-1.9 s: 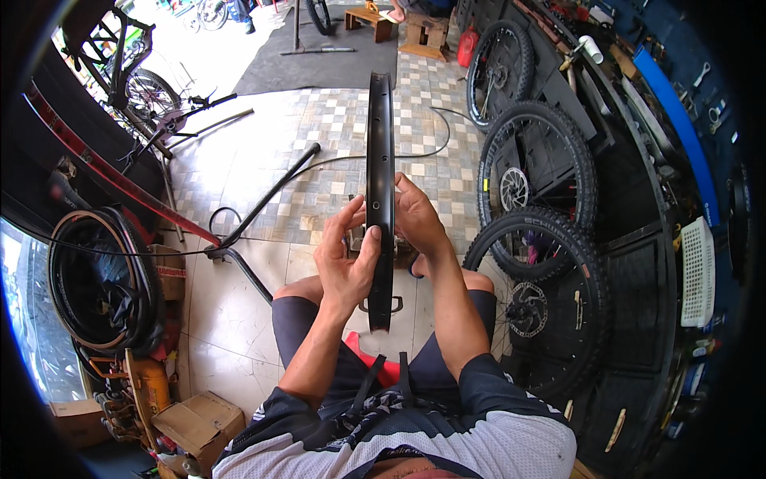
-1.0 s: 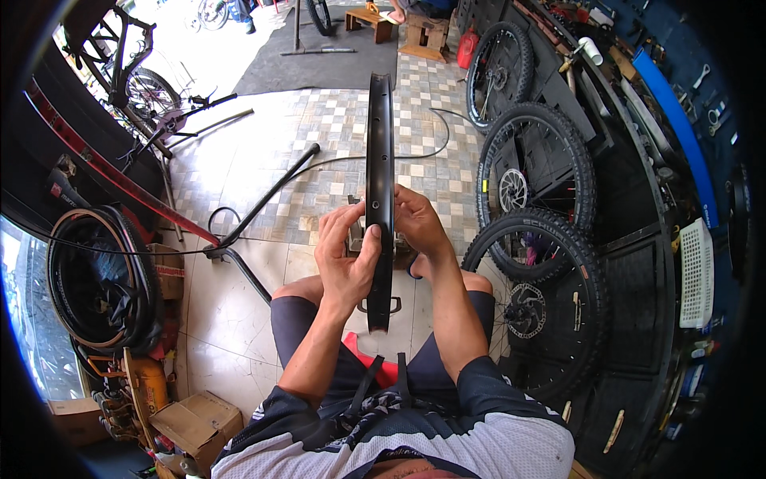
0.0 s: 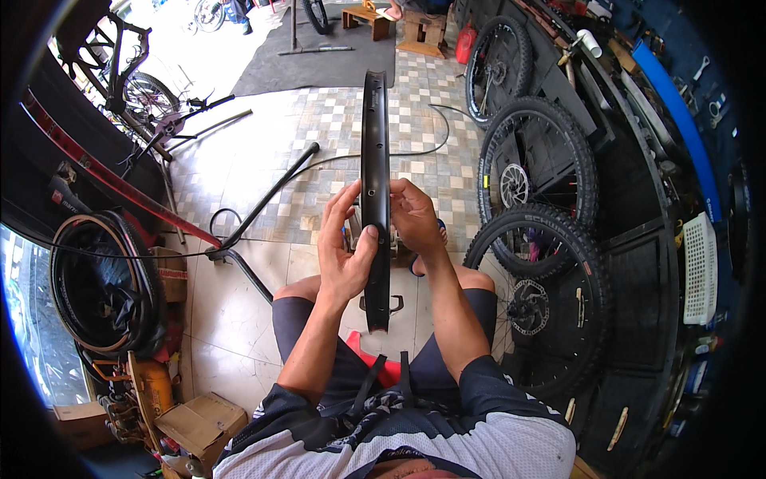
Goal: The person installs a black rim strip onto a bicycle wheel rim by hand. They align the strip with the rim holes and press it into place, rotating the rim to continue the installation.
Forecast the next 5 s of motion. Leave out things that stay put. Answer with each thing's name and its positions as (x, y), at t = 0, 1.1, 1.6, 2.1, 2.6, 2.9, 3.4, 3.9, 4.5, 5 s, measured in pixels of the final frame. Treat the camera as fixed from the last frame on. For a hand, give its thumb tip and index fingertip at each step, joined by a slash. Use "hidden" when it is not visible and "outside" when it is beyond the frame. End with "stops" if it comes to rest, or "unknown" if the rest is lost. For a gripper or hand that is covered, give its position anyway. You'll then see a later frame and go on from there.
small red spoke wrench: hidden hidden (396, 207) (397, 209) (398, 209) (399, 207) (395, 201) (397, 206) (404, 199) (400, 189)
left hand: (369, 231)/(357, 183) (371, 237)/(356, 206) (371, 243)/(351, 192) (375, 240)/(368, 206) (372, 222)/(370, 214) (372, 231)/(368, 231) (372, 249)/(369, 252) (372, 247)/(371, 248) (362, 209)/(371, 202) (375, 184)/(391, 186)
right hand: (381, 199)/(375, 191) (377, 196)/(371, 195) (404, 204)/(396, 201) (405, 208)/(397, 206) (408, 208)/(400, 206) (409, 203)/(401, 200) (381, 194)/(374, 195) (403, 195)/(380, 198) (381, 198)/(387, 188) (382, 199)/(386, 181)

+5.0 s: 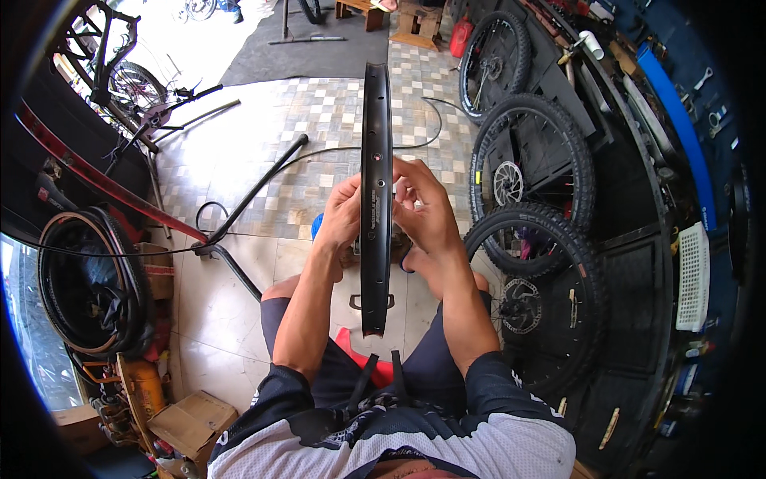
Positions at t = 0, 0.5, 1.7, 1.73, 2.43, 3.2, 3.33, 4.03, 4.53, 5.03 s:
left hand: (370, 182)/(386, 185) (370, 187)/(390, 191) (372, 193)/(386, 205) (373, 194)/(387, 205) (372, 183)/(391, 189) (374, 184)/(387, 192) (374, 181)/(388, 190) (361, 214)/(361, 196) (380, 245)/(379, 227) (374, 205)/(363, 191)
right hand: (378, 200)/(383, 180) (375, 202)/(383, 185) (379, 200)/(386, 181) (379, 201)/(386, 181) (378, 199)/(384, 180) (385, 196)/(382, 171) (382, 195)/(384, 172) (376, 185)/(390, 171) (403, 182)/(407, 172) (384, 210)/(387, 200)

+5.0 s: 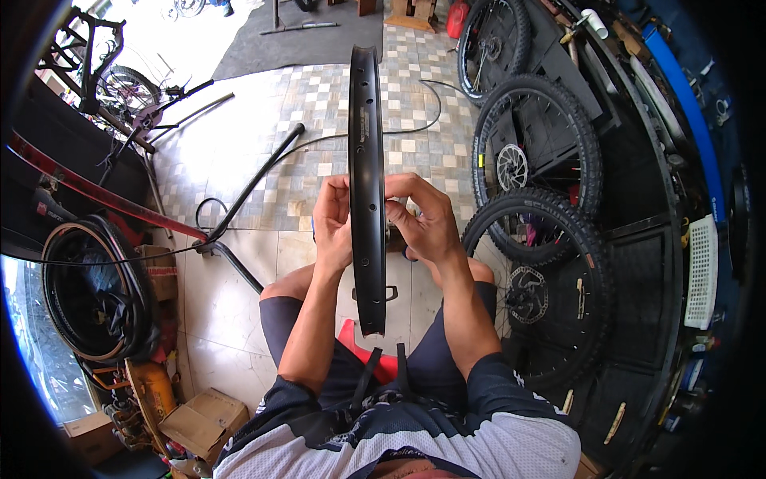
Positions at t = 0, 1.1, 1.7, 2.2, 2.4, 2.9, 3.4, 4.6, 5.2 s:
left hand: (368, 200)/(356, 185) (365, 184)/(364, 174) (361, 224)/(356, 203) (347, 206)/(354, 192) (345, 200)/(352, 187) (344, 185)/(353, 171) (362, 180)/(379, 182) (361, 182)/(382, 183) (360, 186)/(381, 179)
right hand: (379, 206)/(381, 195) (373, 187)/(374, 158) (374, 157)/(381, 129) (375, 221)/(371, 192) (376, 219)/(368, 191) (368, 200)/(369, 174) (373, 193)/(381, 176) (372, 189)/(380, 165) (372, 177)/(381, 168)

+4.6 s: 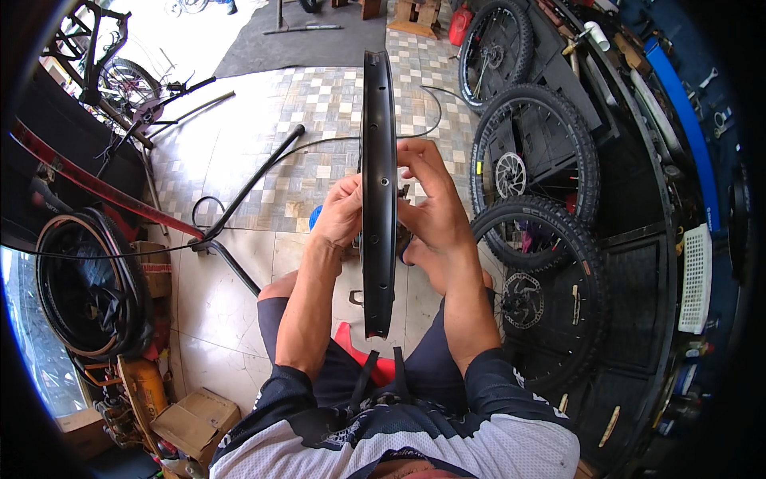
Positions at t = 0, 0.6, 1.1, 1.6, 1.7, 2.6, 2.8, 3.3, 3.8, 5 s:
right hand: (381, 191)/(388, 168) (379, 180)/(389, 171) (380, 189)/(390, 173) (380, 199)/(385, 167) (379, 195)/(386, 167) (375, 182)/(392, 175) (381, 182)/(396, 180) (387, 182)/(397, 183) (386, 183)/(396, 184) (380, 193)/(389, 162)

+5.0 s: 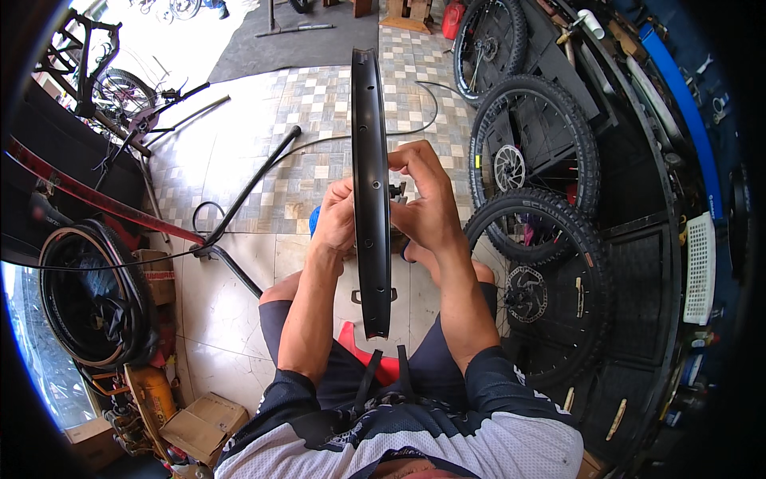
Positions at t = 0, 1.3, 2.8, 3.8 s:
left hand: (364, 186)/(378, 193) (343, 224)/(349, 202) (360, 213)/(359, 185) (358, 203)/(359, 178)
right hand: (374, 193)/(381, 161) (371, 164)/(373, 152) (381, 194)/(377, 184) (384, 196)/(370, 173)

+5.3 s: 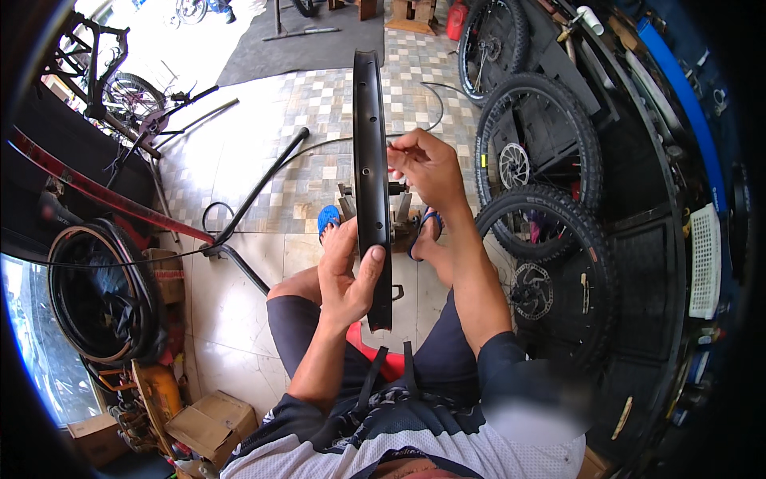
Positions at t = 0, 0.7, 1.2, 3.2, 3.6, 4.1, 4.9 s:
left hand: (379, 247)/(369, 214) (363, 205)/(365, 190) (365, 203)/(366, 187) (371, 191)/(385, 189) (367, 181)/(388, 180) (370, 180)/(386, 190) (370, 187)/(388, 189)
right hand: (384, 154)/(388, 151) (380, 190)/(370, 186) (381, 186)/(371, 183) (379, 199)/(375, 180) (378, 193)/(377, 168) (381, 192)/(386, 177) (379, 187)/(383, 166)

